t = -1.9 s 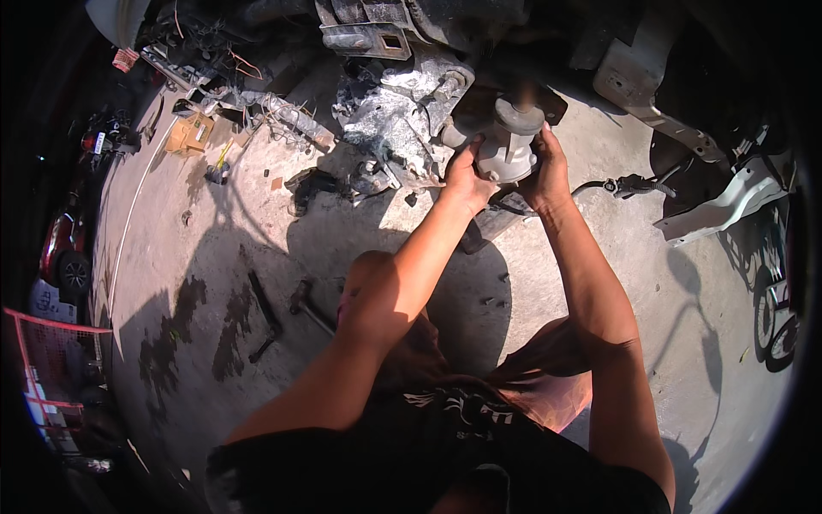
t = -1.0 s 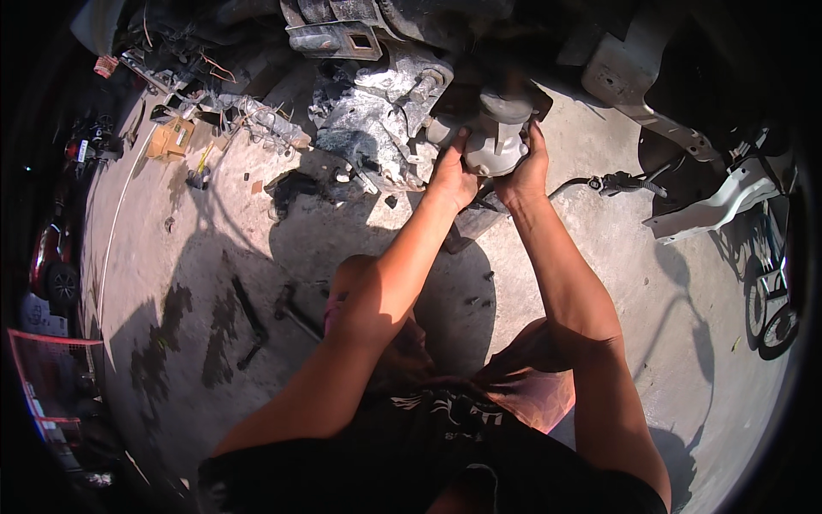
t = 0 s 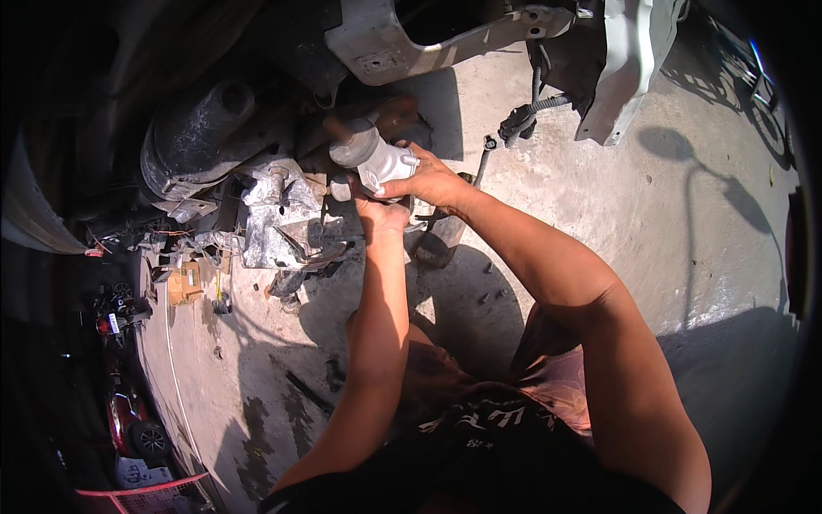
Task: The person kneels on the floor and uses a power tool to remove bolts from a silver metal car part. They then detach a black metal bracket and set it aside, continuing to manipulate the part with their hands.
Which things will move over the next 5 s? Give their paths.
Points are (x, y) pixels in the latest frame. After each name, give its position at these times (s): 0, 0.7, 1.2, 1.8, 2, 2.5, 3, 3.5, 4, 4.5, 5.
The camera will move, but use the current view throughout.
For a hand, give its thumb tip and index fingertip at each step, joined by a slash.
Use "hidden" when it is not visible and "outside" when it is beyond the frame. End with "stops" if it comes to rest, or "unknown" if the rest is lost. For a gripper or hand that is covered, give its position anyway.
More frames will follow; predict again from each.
silver metal mount housing with rusty stud: (372, 157) (384, 159) (402, 149) (392, 155) (390, 157) (394, 153) (386, 153) (381, 158) (375, 160) (393, 157) (391, 154)
left hand: (342, 172)/(372, 153) (351, 169)/(376, 151) (366, 164)/(381, 148) (356, 167)/(380, 149) (355, 169)/(377, 150) (356, 165)/(375, 146) (352, 165)/(375, 145) (345, 168)/(371, 147) (346, 169)/(370, 148) (355, 167)/(379, 147) (353, 165)/(379, 143)
right hand: (375, 193)/(393, 151) (383, 172)/(392, 146) (397, 166)/(416, 140) (392, 178)/(414, 142) (388, 180)/(409, 144) (391, 173)/(404, 145) (385, 173)/(405, 143) (378, 180)/(403, 145) (379, 191)/(402, 153) (390, 187)/(409, 144) (391, 184)/(405, 146)

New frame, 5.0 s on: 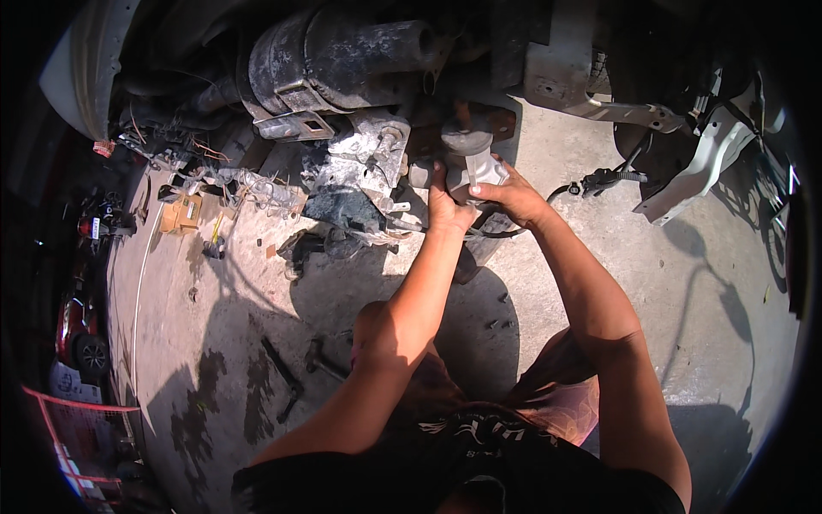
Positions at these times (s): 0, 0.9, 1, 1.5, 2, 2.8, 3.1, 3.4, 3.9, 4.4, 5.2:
silver metal mount housing with rusty stud: (471, 162) (458, 164) (460, 163) (466, 162) (455, 162) (443, 161) (450, 162) (450, 160) (449, 160) (452, 159) (497, 164)
right hand: (470, 189)/(481, 160) (485, 144)/(473, 144) (486, 147)/(473, 148) (489, 152)/(480, 146) (482, 150)/(470, 150) (480, 149)/(474, 145) (484, 151)/(481, 145) (487, 151)/(482, 145) (483, 150)/(479, 145) (487, 153)/(481, 152) (517, 152)/(500, 141)

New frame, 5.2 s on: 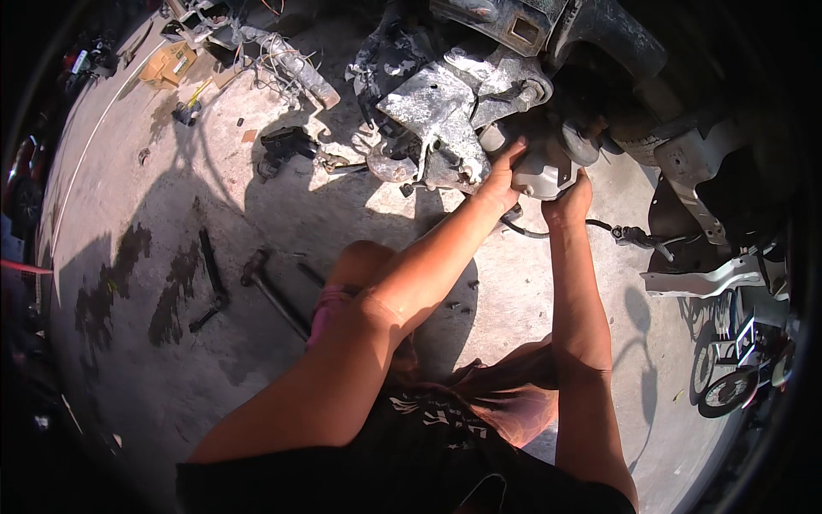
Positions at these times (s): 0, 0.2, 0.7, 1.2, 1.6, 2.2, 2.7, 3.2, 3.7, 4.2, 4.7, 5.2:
silver metal mount housing with rusty stud: (550, 162) (549, 163) (544, 158) (520, 139) (520, 137) (520, 136) (520, 136) (519, 137) (519, 136) (501, 131) (521, 138) (519, 137)
left hand: (523, 137)/(528, 136) (523, 137)/(528, 135) (506, 128)/(520, 129) (494, 118)/(513, 122) (493, 117)/(512, 120) (491, 115)/(512, 119) (493, 116)/(513, 121) (493, 116)/(513, 121) (495, 115)/(513, 120) (478, 113)/(498, 115) (492, 116)/(511, 120) (493, 116)/(511, 119)
right hand: (571, 162)/(559, 144) (572, 160)/(560, 143) (561, 156)/(551, 146) (548, 147)/(541, 141) (548, 146)/(541, 141) (551, 145)/(543, 141) (547, 146)/(541, 139) (547, 147)/(540, 141) (548, 147)/(541, 142) (541, 144)/(536, 139) (549, 146)/(541, 139) (549, 145)/(537, 139)

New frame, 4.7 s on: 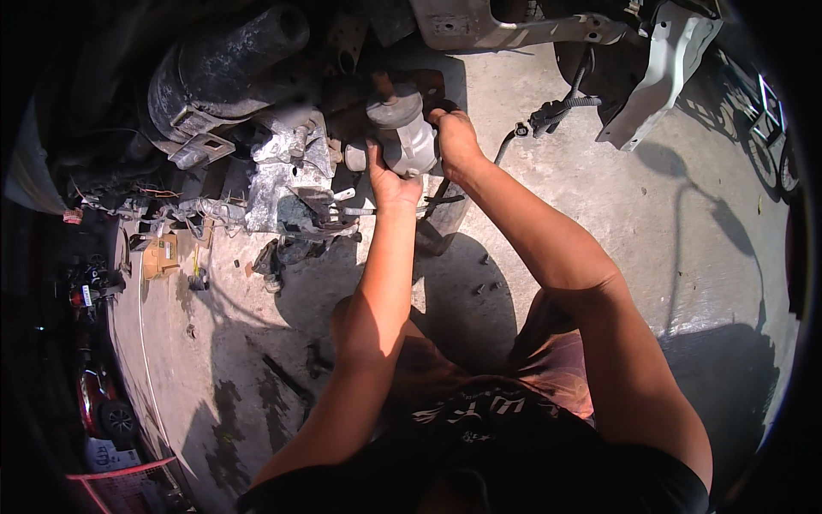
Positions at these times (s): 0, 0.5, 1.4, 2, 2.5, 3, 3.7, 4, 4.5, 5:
silver metal mount housing with rusty stud: (402, 128) (398, 130) (398, 131) (399, 129) (398, 129) (397, 129) (398, 130) (397, 131) (406, 133) (408, 181)
right hand: (427, 113)/(420, 112) (425, 113)/(417, 116) (424, 113)/(417, 114) (426, 113)/(420, 113) (425, 113)/(419, 113) (425, 114)/(419, 113) (425, 112)/(418, 114) (424, 113)/(415, 113) (437, 83)/(419, 88) (417, 56)/(410, 65)

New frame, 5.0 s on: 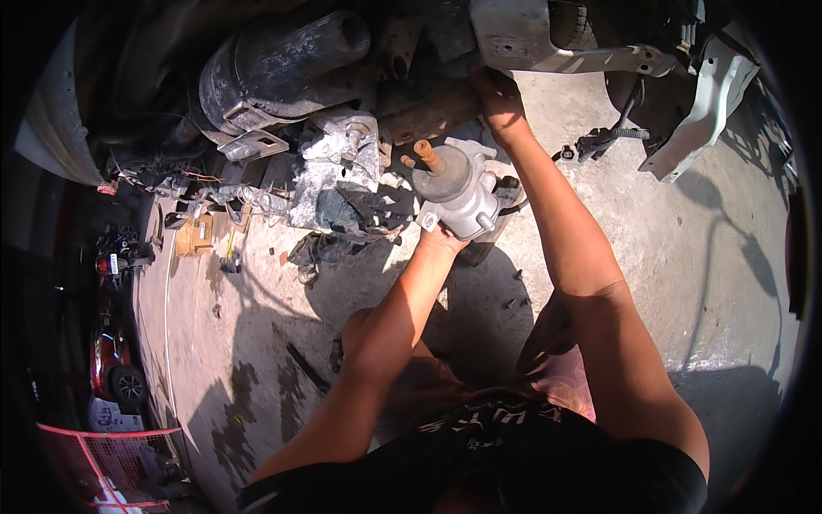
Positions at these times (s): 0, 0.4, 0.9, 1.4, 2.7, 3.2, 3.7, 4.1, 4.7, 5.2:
silver metal mount housing with rusty stud: (455, 190) (474, 243) (470, 330) (463, 345) (495, 185) (434, 134) (424, 136) (419, 141) (414, 141) (435, 138)
black cable with grey connector: (511, 209) (511, 209) (511, 209) (511, 209) (511, 209) (511, 209) (511, 209) (511, 209) (511, 209) (503, 240)
left hand: (436, 171)/(467, 159) (449, 207)/(484, 209) (453, 294)/(475, 288) (441, 313)/(487, 304) (457, 175)/(490, 165) (404, 141)/(430, 128) (387, 142)/(414, 123) (393, 141)/(415, 129) (398, 173)/(401, 166) (412, 164)/(403, 156)
right hand: (472, 67)/(464, 75) (451, 75)/(453, 72) (435, 100)/(442, 86) (432, 97)/(448, 78) (509, 132)/(493, 144) (459, 131)/(468, 127) (435, 149)/(456, 127) (456, 125)/(449, 132) (446, 128)/(443, 129) (464, 128)/(451, 125)

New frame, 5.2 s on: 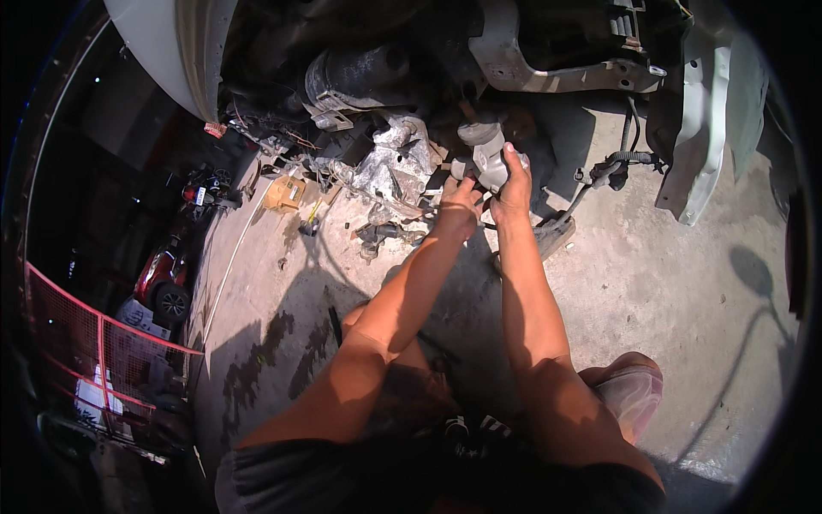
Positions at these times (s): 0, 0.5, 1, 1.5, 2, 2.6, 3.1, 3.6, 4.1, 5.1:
silver metal mount housing with rusty stud: (487, 152) (486, 147) (470, 149) (511, 151) (546, 144) (563, 124) (569, 127) (571, 119) (533, 121) (519, 156)
black cable with grey connector: (488, 225) (484, 221) (524, 228) (497, 212) (420, 208) (404, 212) (452, 216) (412, 223) (403, 220) (477, 213)
left hand: (469, 172)/(466, 165) (469, 171)/(472, 160) (475, 226)/(474, 218) (443, 204)/(446, 197) (390, 173)/(406, 162) (389, 166)/(393, 158) (408, 190)/(419, 165) (368, 164)/(392, 138) (358, 144)/(387, 127) (375, 167)/(402, 144)
right hand: (510, 147)/(505, 144) (509, 143)/(513, 145) (493, 142)/(506, 145) (541, 136)/(529, 131) (555, 142)/(542, 130) (563, 144)/(557, 129) (574, 149)/(559, 136) (572, 138)/(561, 133) (537, 140)/(520, 130) (545, 143)/(527, 137)

